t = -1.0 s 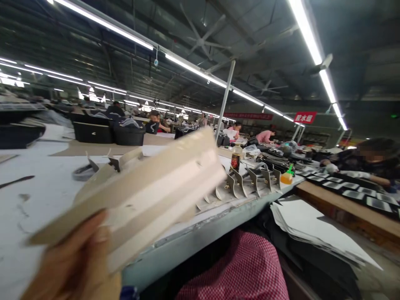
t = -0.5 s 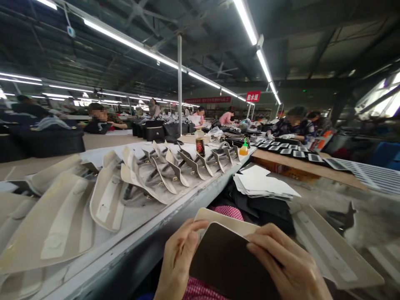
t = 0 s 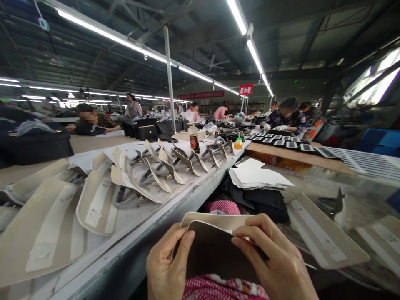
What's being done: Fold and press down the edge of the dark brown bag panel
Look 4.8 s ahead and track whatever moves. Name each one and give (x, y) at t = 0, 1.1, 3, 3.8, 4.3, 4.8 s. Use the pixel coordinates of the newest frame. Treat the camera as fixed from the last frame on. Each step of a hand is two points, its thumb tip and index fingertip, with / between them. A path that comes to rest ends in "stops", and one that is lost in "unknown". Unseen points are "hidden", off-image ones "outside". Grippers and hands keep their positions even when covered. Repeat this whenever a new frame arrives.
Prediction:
dark brown bag panel: (219, 254) (226, 264) (214, 262) (230, 272) (236, 264) (231, 245)
beige bag flap with handle: (217, 222) (214, 230) (209, 223) (215, 235) (226, 226) (235, 219)
left hand: (193, 230)/(198, 233) (196, 244)/(203, 247) (193, 223)/(183, 236) (203, 236)/(205, 243) (216, 234)/(218, 222) (213, 227)/(220, 218)
right hand: (238, 233)/(235, 239) (241, 233)/(245, 245) (237, 235)/(237, 244) (239, 225)/(240, 239) (228, 223)/(227, 233) (233, 221)/(233, 234)

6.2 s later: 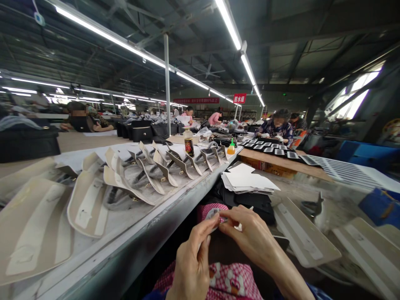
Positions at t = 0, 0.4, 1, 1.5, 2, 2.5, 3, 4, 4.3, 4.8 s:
dark brown bag panel: (228, 248) (229, 250) (234, 250) (234, 250) (210, 224) (215, 224) (228, 242) (238, 251) (239, 252) (245, 251)
beige bag flap with handle: (238, 227) (264, 220) (271, 214) (290, 225) (248, 210) (221, 201) (250, 205) (253, 206) (252, 206) (263, 205)
left hand: (207, 234)/(216, 219) (206, 229)/(212, 216) (220, 238)/(227, 235) (215, 226)/(221, 233) (182, 213)/(184, 217) (179, 215)/(180, 216) (191, 230)/(197, 234) (216, 230)/(223, 233) (221, 232)/(227, 233) (232, 223)/(237, 235)
right hand: (224, 221)/(216, 220) (225, 218)/(225, 231) (226, 219)/(226, 231) (230, 225)/(224, 225) (247, 207)/(249, 189) (241, 220)/(238, 220) (266, 216)/(263, 209) (270, 222)/(267, 205) (269, 221)/(264, 209) (270, 222)/(267, 219)

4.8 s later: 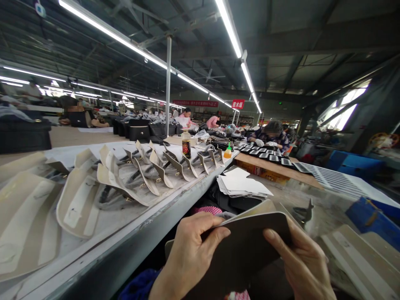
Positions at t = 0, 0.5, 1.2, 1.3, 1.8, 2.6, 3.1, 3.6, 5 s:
dark brown bag panel: (238, 254) (238, 253) (250, 266) (248, 265) (253, 269) (242, 273) (238, 273) (235, 269) (215, 257)
beige bag flap with handle: (256, 209) (250, 209) (247, 220) (246, 219) (248, 232) (235, 246) (234, 250) (230, 249) (231, 237)
left hand: (227, 226)/(230, 238) (237, 225)/(238, 224) (233, 241)/(242, 234) (231, 238)/(240, 234) (241, 250)/(252, 236) (240, 280)/(235, 252) (235, 277)/(239, 254) (233, 277)/(241, 248) (224, 237)/(232, 250)
right hand: (263, 226)/(260, 223) (256, 228)/(256, 236) (261, 232)/(264, 249) (259, 231)/(261, 247) (256, 235)/(258, 250) (245, 246)/(252, 268) (240, 251)/(250, 275) (234, 243)/(250, 259) (239, 240)/(239, 246)

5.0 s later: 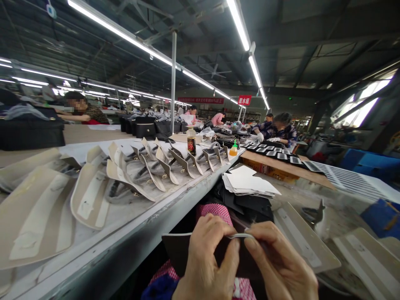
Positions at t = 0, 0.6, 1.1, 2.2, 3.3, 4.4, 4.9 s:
dark brown bag panel: (222, 254) (221, 258) (232, 272) (236, 276) (227, 274) (199, 282) (223, 271)
beige bag flap with handle: (239, 235) (243, 233) (238, 235) (237, 237) (234, 226) (206, 245) (225, 226)
left hand: (231, 236)/(239, 248) (242, 237)/(235, 244) (236, 237)/(234, 248) (228, 243)/(238, 254) (224, 229)/(224, 249) (209, 223)/(211, 237) (218, 239)/(226, 248)
right hand: (247, 239)/(246, 244) (252, 233)/(249, 238) (240, 236)/(238, 242) (251, 243)/(244, 241) (241, 232)/(238, 238) (216, 253)/(215, 256) (232, 233)/(235, 242)

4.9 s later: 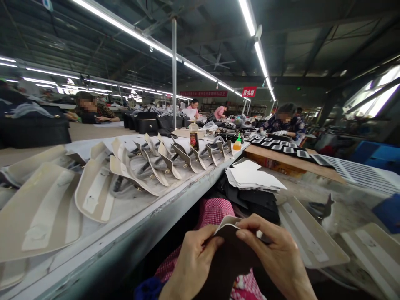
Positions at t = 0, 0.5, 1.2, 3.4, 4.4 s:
dark brown bag panel: (226, 265) (240, 272) (241, 273) (246, 269) (260, 263)
beige bag flap with handle: (228, 221) (234, 233) (234, 231) hidden hidden
left hand: (221, 233)/(229, 242) (226, 250)/(245, 248) (230, 251)/(245, 234) (245, 242)/(249, 254) (238, 248)/(226, 237)
right hand: (235, 228)/(239, 237) (242, 232)/(250, 253) (243, 228)/(255, 247) (259, 238)/(261, 252) (296, 235)/(290, 238)

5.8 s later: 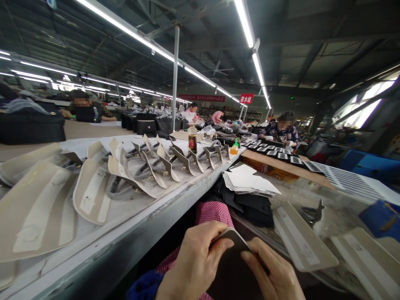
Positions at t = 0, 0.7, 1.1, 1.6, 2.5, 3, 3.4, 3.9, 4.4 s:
dark brown bag panel: (230, 271) (232, 273) (231, 283) (232, 281) (227, 286) (236, 283) (231, 272) (234, 281) (243, 294)
left hand: (226, 236)/(231, 243) (229, 226)/(228, 239) (235, 235)/(213, 259) (211, 225)/(230, 248) (229, 238)/(212, 261) (237, 233)/(218, 254) (213, 214)/(202, 237) (227, 238)/(221, 213) unknown
right hand: (244, 251)/(243, 263) (238, 240)/(255, 269) (242, 261)/(245, 275) (246, 258)/(246, 276) (244, 269)/(244, 281) (247, 238)/(247, 269) (256, 251)/(255, 264) (246, 257)/(234, 249) (267, 285)/(249, 267)

